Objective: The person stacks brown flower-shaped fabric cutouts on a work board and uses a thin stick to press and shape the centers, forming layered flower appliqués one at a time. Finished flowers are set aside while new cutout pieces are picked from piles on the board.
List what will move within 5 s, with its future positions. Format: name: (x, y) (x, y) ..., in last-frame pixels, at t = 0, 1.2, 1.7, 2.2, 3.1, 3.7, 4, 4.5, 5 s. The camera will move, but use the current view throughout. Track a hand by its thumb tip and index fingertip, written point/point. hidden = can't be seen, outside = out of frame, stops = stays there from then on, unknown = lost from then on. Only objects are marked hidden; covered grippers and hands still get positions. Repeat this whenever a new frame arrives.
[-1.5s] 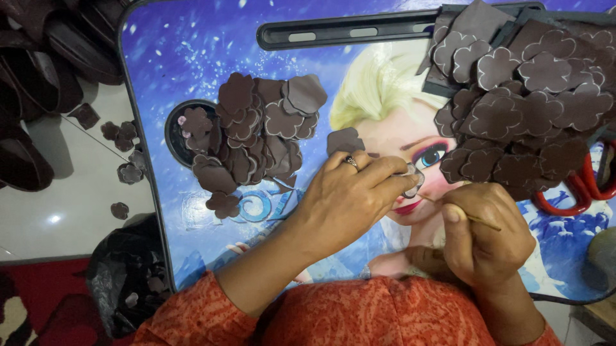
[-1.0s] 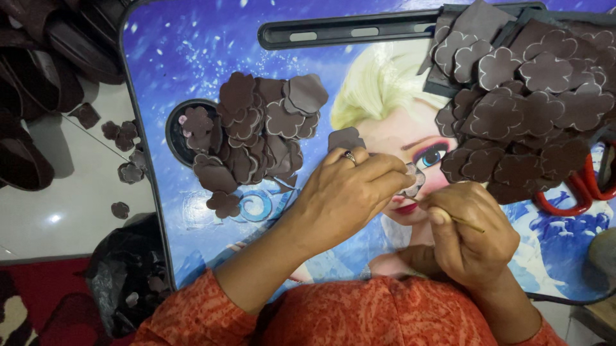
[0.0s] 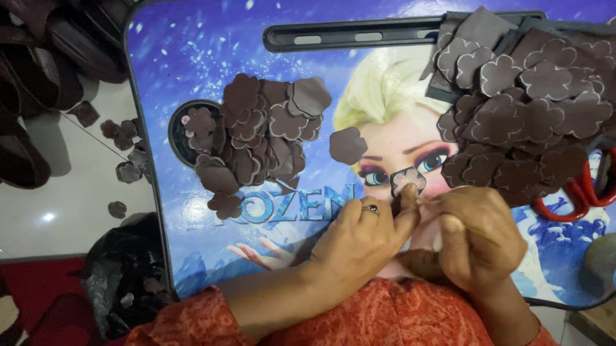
thin yellowish stick: (460, 220) (506, 227) (476, 207) (426, 196) hidden hidden hidden hidden (435, 192)
small pale flower template: (408, 182) (409, 181) (406, 171) (382, 152) (411, 185) (430, 170) (429, 171) (419, 175) (399, 188)
brown fabric cutout: (347, 145) (347, 145) (347, 145) (347, 145) (347, 145) (379, 164) (394, 172) (398, 179) (399, 189)
left hand: (392, 222)/(403, 192) (402, 213)/(410, 185) (395, 180)/(395, 168) (370, 155)/(376, 138) (395, 192)/(396, 178) (378, 189)/(411, 164) (367, 184)/(391, 148) (382, 197)/(389, 166) (379, 198)/(396, 169)
right hand: (448, 206)/(444, 204) (505, 215)/(479, 206) (464, 183)/(454, 170) (404, 194)/(422, 178) (427, 192)/(433, 181) (450, 179)/(458, 168) (450, 176)/(453, 164) (439, 177)/(442, 166) (418, 185)/(419, 171)

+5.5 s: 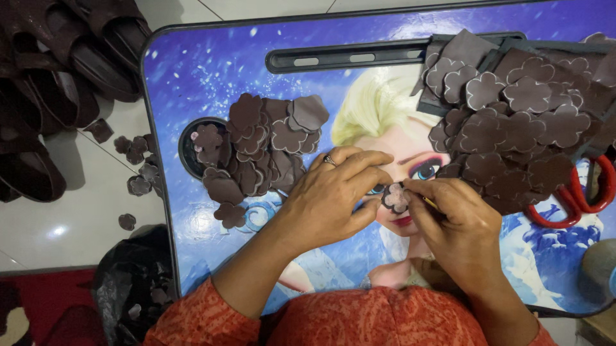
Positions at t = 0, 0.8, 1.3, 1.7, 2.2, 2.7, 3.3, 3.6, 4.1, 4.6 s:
thin yellowish stick: (430, 203) (430, 202) (451, 202) (446, 210) (441, 212) (438, 212) (509, 222) (443, 235) (429, 230) (433, 220)
left hand: (376, 204)/(386, 183) (376, 202)/(386, 183) (384, 210)/(390, 187) (383, 210)/(390, 186) (382, 211)/(389, 187) (383, 210)/(395, 183) (373, 237)/(399, 200) (374, 239)/(400, 196) (378, 240)/(392, 207) (381, 240)/(399, 201)
right hand: (411, 197)/(412, 181) (411, 197)/(412, 182) (424, 197)/(428, 178) (420, 211)/(424, 195) (418, 211)/(421, 196) (417, 212)/(420, 196) (512, 208)/(479, 199) (421, 219)/(420, 213) (407, 218)/(408, 208) (417, 209)/(417, 204)

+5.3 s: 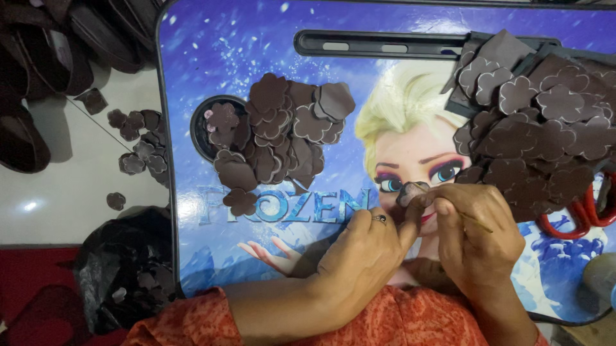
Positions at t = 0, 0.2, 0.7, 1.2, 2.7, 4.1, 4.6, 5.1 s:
thin yellowish stick: (452, 210) (451, 209) (461, 212) (469, 209) (465, 211) (460, 229) (459, 229) (449, 235)
left hand: (390, 241)/(412, 199) (391, 240)/(411, 197) (387, 246)/(403, 207) (389, 238)/(418, 196) (388, 238)/(410, 198) (399, 214)/(411, 200) (406, 214)/(415, 201) (406, 213)/(414, 202)
right hand: (440, 193)/(441, 192) (438, 197)/(438, 196) (446, 196)/(452, 199) (456, 194)/(460, 197) (452, 193)/(454, 198) (446, 212)/(452, 222) (447, 214)/(447, 221) (435, 219)/(437, 222)

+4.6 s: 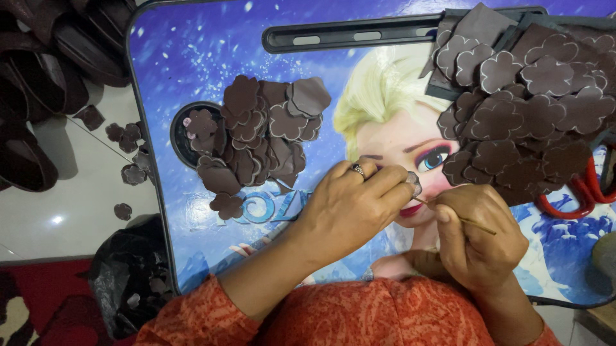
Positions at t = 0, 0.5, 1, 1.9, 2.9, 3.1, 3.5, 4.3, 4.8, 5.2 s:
thin yellowish stick: (455, 216) (445, 222) (448, 220) (438, 223) (517, 229) (480, 211) (434, 190) (409, 192) (428, 197) (444, 200)
small pale flower template: (412, 184) (412, 184) (411, 185) (412, 185) (406, 188) (401, 186) (393, 157) (392, 162) (411, 179) (409, 173)
brown fabric cutout: (411, 185) (411, 185) (411, 185) (412, 186) (410, 189) (404, 186) (399, 183) (394, 187) (452, 162) hidden
brown fabric cutout: (311, 96) (311, 96) (311, 96) (311, 96) (311, 96) (311, 96) (311, 96) (311, 96) (311, 96) (331, 108)
left hand: (400, 205)/(408, 191) (400, 204)/(407, 191) (394, 205)/(409, 190) (393, 204)/(407, 190) (397, 201)/(406, 177) (398, 200)/(401, 175) (383, 168)/(382, 154) (378, 164)/(385, 150) (395, 182)/(400, 171) (346, 114)/(326, 70)
right hand: (442, 201)/(443, 209) (430, 207)/(432, 211) (438, 204)/(440, 211) (417, 208)/(421, 205) (497, 211)/(478, 206) (493, 201)/(474, 191) (420, 188)/(432, 168) (389, 196)/(406, 178) (442, 179)/(461, 161) (419, 182)/(428, 173)

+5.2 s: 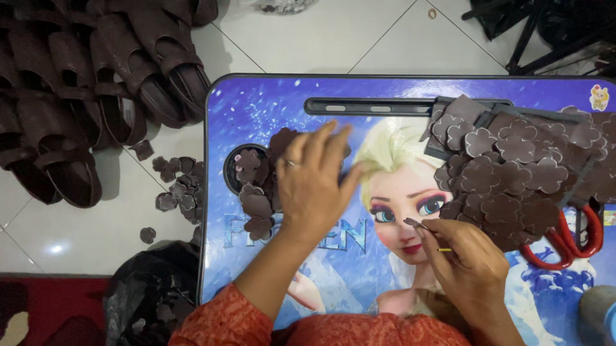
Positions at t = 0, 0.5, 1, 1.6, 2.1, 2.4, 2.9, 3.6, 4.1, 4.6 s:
thin yellowish stick: (445, 250) (462, 247) (463, 250) hidden hidden hidden (443, 240) (441, 241) (438, 242) (457, 247)
small pale flower template: (414, 223) (426, 220) (425, 222) (435, 221) (449, 219) (430, 219) (407, 228) (406, 227) (403, 228) (409, 228)
brown fabric cutout: (351, 162) (371, 176) (335, 172) (333, 167) (406, 227) (404, 227) (404, 226) (403, 226) (402, 226) (408, 227)
left hand: (362, 168)/(349, 134) (387, 189)/(374, 147) (351, 170)/(335, 126) (335, 177)/(336, 163) (397, 218)/(400, 197) (392, 246)/(394, 210) (394, 242)/(394, 216) (395, 248)/(392, 220) (391, 243)/(389, 219) (391, 230)/(388, 224)
right hand: (423, 232)/(430, 224) (438, 227)/(447, 220) (438, 227)/(447, 222) (448, 226)/(457, 220) (465, 224)/(470, 219) (445, 226)/(448, 217) (421, 230)/(425, 213) (417, 229)/(423, 215) (415, 230)/(424, 217) (421, 243)/(430, 216)

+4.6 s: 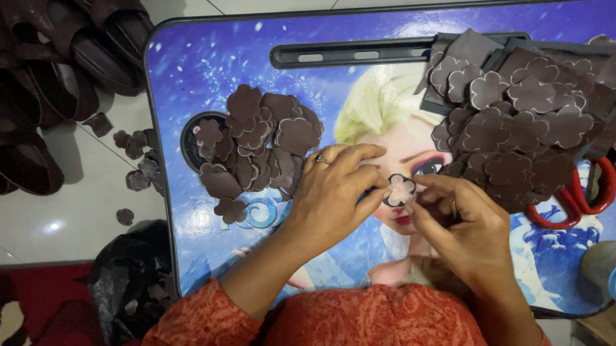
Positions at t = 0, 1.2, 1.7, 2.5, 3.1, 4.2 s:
thin yellowish stick: (452, 207) (449, 209) (448, 209) (455, 210) (450, 205) (437, 209)
left hand: (380, 194)/(377, 188) (384, 203)/(380, 182) (385, 205)/(381, 182) (385, 197)/(381, 183) (386, 196)/(381, 182) (385, 229)/(394, 191)
right hand: (413, 204)/(423, 176) (406, 208)/(416, 180) (406, 208)/(415, 179) (420, 203)/(425, 185) (414, 194)/(418, 182) (416, 201)/(413, 196)

